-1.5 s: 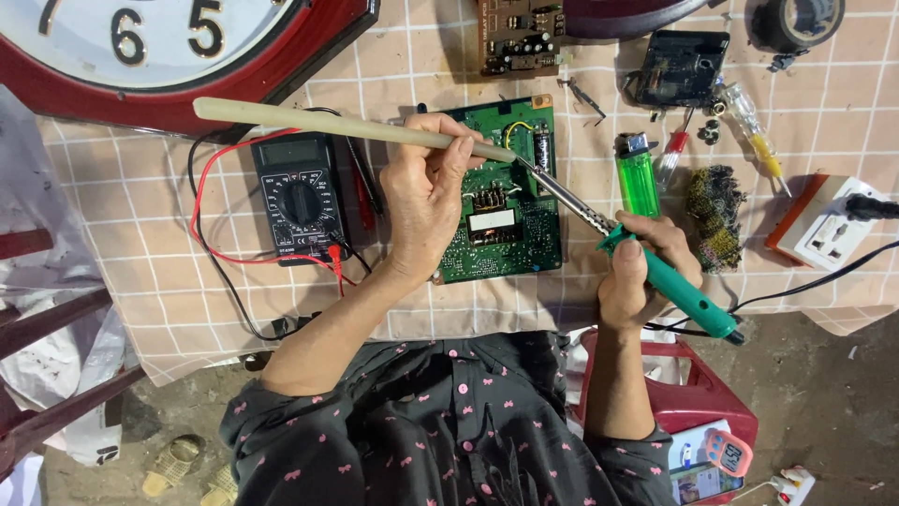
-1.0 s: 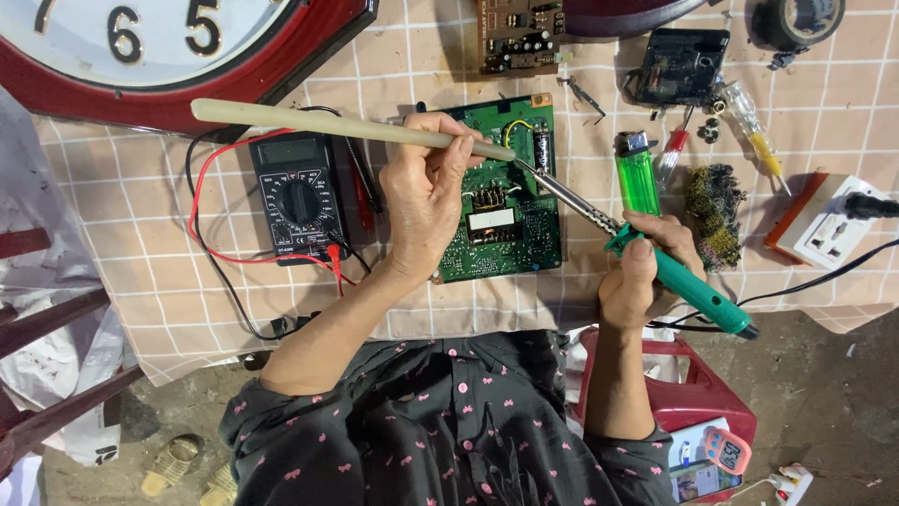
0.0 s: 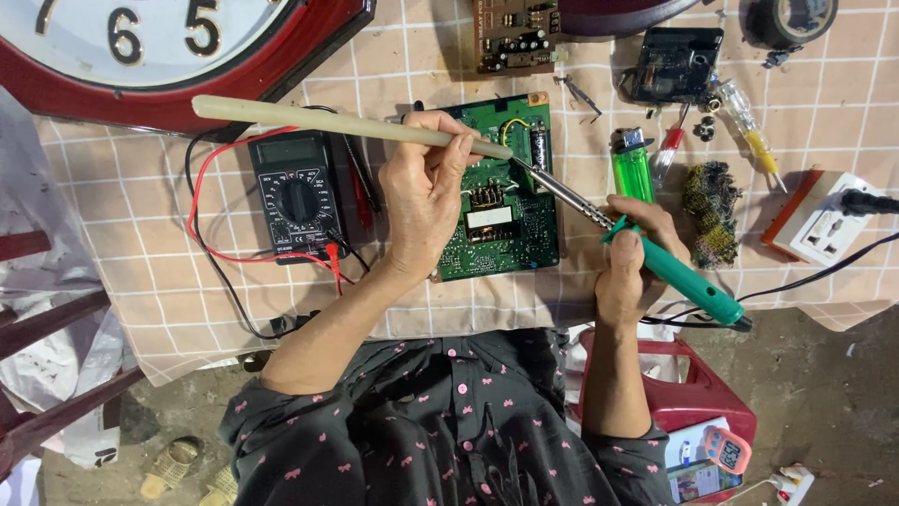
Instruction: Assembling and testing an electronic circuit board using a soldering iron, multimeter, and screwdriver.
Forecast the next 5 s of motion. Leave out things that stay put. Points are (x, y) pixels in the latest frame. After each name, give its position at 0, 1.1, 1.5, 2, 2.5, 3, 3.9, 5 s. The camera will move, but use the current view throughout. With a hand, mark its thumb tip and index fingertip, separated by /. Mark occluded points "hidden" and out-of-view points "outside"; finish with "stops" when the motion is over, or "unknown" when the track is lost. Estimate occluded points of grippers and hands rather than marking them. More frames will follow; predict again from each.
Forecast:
green-handled soldering iron: (635, 242) (631, 238) (630, 239) (632, 237) (628, 239) (615, 258) (623, 258) (627, 254)
right hand: (627, 230)/(616, 205) (627, 231)/(612, 212) (625, 231)/(608, 214) (631, 228)/(611, 213) (625, 229)/(608, 215) (604, 245)/(593, 229) (618, 243)/(602, 223) (624, 239)/(602, 221)

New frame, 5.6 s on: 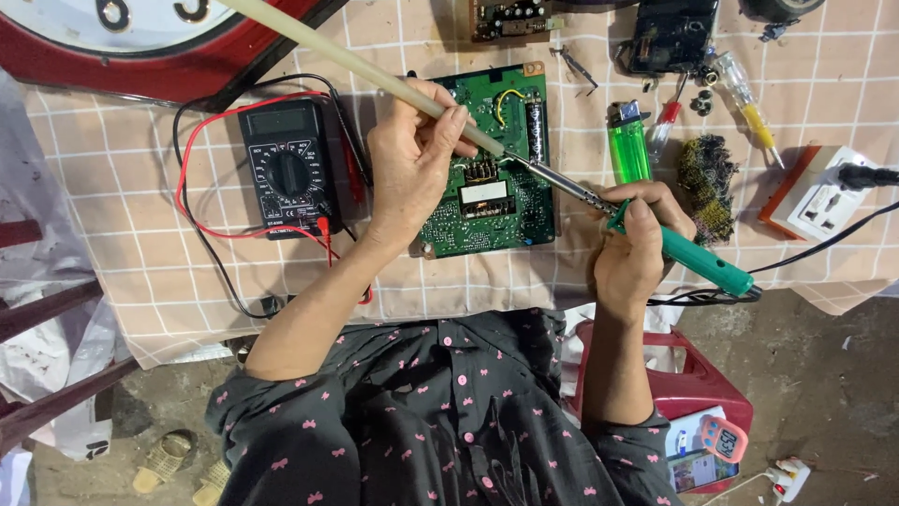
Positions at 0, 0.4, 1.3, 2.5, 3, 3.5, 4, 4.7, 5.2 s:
green-handled soldering iron: (635, 225) (653, 234) (569, 278) (564, 277) (566, 280) (571, 276) (574, 275) (567, 277) (576, 275)
right hand: (637, 202)/(610, 195) (657, 210)/(632, 215) (559, 267)/(556, 242) (549, 266)/(547, 242) (554, 268)/(549, 243) (564, 260)/(556, 241) (569, 258)/(560, 244) (560, 261)/(554, 242) (573, 256)/(562, 244)

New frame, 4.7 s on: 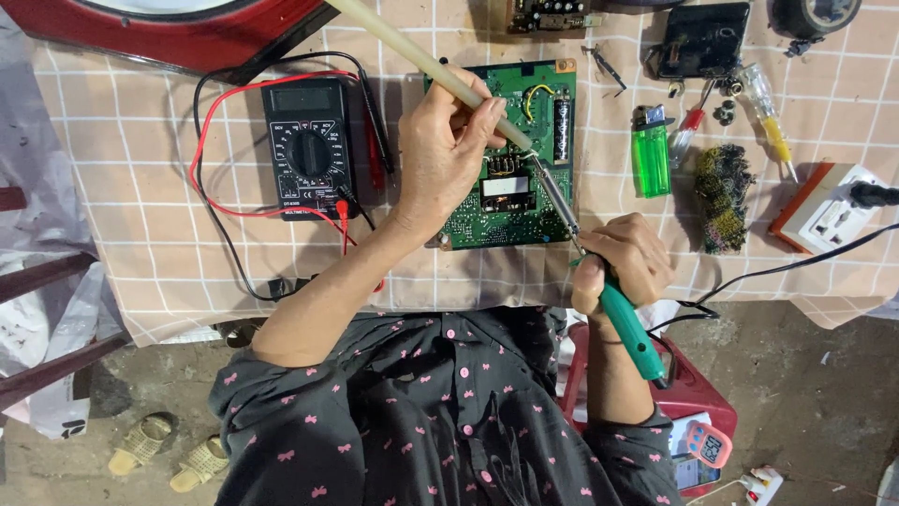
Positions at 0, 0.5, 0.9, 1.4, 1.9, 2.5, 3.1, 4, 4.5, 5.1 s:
long translucent glue stick: (419, 58) (422, 59) (425, 59) (333, 48) (231, 60) (409, 30) outside outside stops
green-handled soldering iron: (596, 273) (604, 270) (617, 265) (612, 269) (613, 273) (643, 234) (795, 215) (789, 180) (778, 161) (778, 161)
screwdriver with red and clear handle: (692, 119) (692, 119) (692, 119) (692, 119) (692, 119) (692, 119) (692, 119) (692, 119) (690, 115) (747, 154)
left hand: (500, 104)/(488, 101) (497, 104)/(491, 108) (496, 102)/(491, 103) (414, 67)/(416, 68) (343, 77)/(347, 73) (456, 62)/(429, 18) (406, 34)/outside (344, 178)/(334, 153) (409, 165)/(400, 138) (442, 134)/(412, 76)
right hand: (592, 256)/(583, 238) (606, 252)/(591, 241) (619, 244)/(601, 235) (614, 254)/(600, 241) (614, 263)/(602, 249) (646, 228)/(652, 213) (815, 244)/(832, 199) (808, 220)/(751, 174) (672, 129)/(703, 141) (742, 169)/(755, 163)

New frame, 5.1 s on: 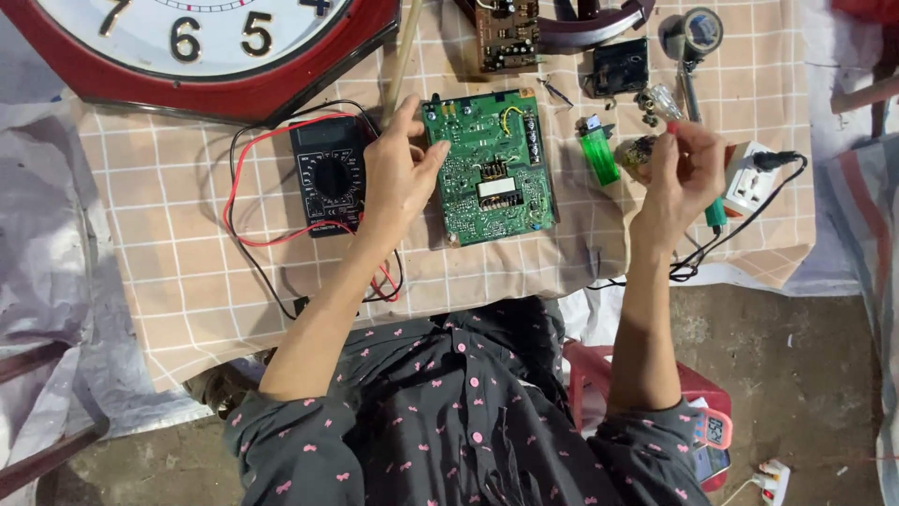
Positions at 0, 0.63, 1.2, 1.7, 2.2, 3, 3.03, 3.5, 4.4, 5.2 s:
screwdriver with red and clear handle: (671, 128) (552, 88) (526, 98) (493, 95) (475, 86) (466, 80) (466, 81) (479, 82) (487, 84) (487, 84)
left hand: (444, 145)/(417, 104) (460, 150)/(432, 97) (457, 148)/(426, 92) (457, 148)/(426, 95) (464, 118)/(438, 50) (489, 89)/(494, 81) (492, 90)/(494, 79) (509, 96)/(495, 84) (505, 95)/(502, 82) (501, 97)/(502, 69)
right hand: (670, 133)/(678, 129) (568, 77)/(576, 64) (538, 88)/(545, 87) (507, 78)/(510, 60) (475, 56)/(473, 69) (467, 56)/(476, 37) (473, 50)/(487, 46) (469, 50)/(514, 63) (480, 50)/(518, 78) (475, 62)/(502, 71)

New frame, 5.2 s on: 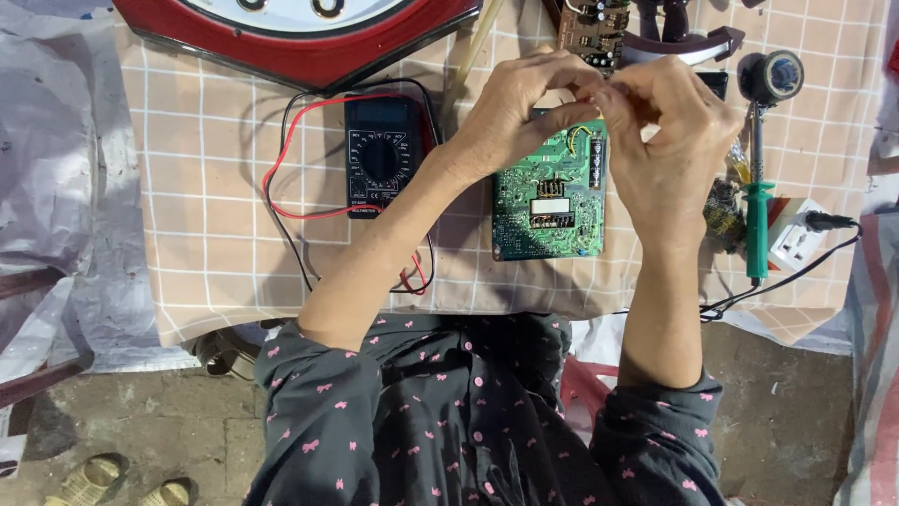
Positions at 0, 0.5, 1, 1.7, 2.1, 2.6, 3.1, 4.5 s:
screwdriver with red and clear handle: (587, 98) (589, 103) (589, 103) (702, 89) (734, 93) (724, 96) stops
left hand: (601, 116)/(609, 86) (599, 120)/(605, 97) (593, 118)/(596, 101) (525, 109)/(526, 116) (522, 98)/(537, 108) (503, 122)/(533, 102) (536, 108)/(543, 108) (542, 116)/(544, 115)
right hand: (590, 76)/(612, 90) (621, 93)/(607, 89) (630, 86)/(615, 75) (752, 74)/(761, 60) (787, 90)/(793, 71) (775, 84)/(777, 71) (784, 86)/(782, 72) (775, 85)/(768, 76)

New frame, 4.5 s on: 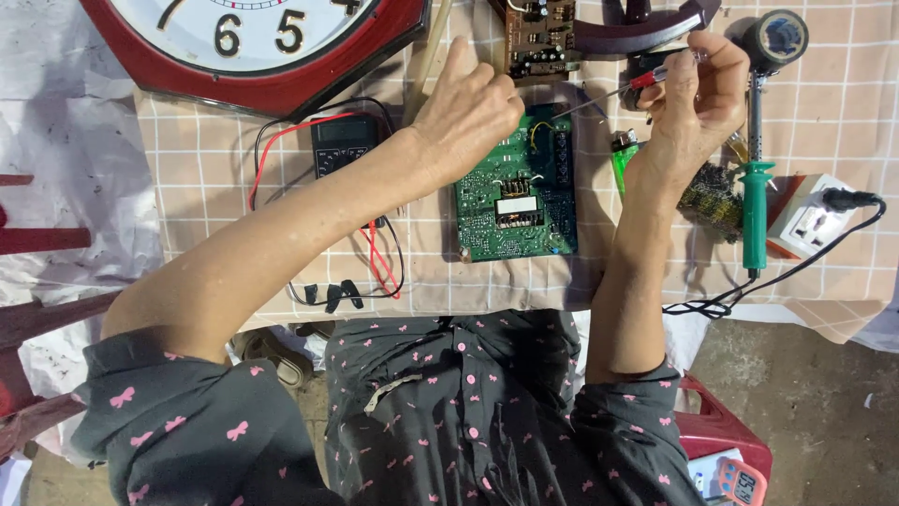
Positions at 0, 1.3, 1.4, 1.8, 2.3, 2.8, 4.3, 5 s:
screwdriver with red and clear handle: (643, 80) (641, 87) (642, 90) (642, 90) (653, 70) (663, 73) (527, 235) (549, 262)
green circuit board: (515, 181) (515, 181) (515, 181) (515, 181) (518, 184) (506, 191) (466, 176) (477, 180)
left hand: (490, 117)/(490, 116) (498, 120)/(494, 119) (496, 115)/(491, 119) (484, 109)/(486, 117) (482, 132)/(475, 119) (488, 171)/(471, 147) (434, 208)/(411, 174) (447, 219)/(427, 182)
right hand: (686, 57)/(690, 48) (688, 66)/(687, 53) (687, 70)/(689, 56) (688, 71)/(690, 57) (707, 57)/(692, 68) (696, 57)/(681, 51) (538, 244)/(531, 228) (561, 263)/(539, 264)

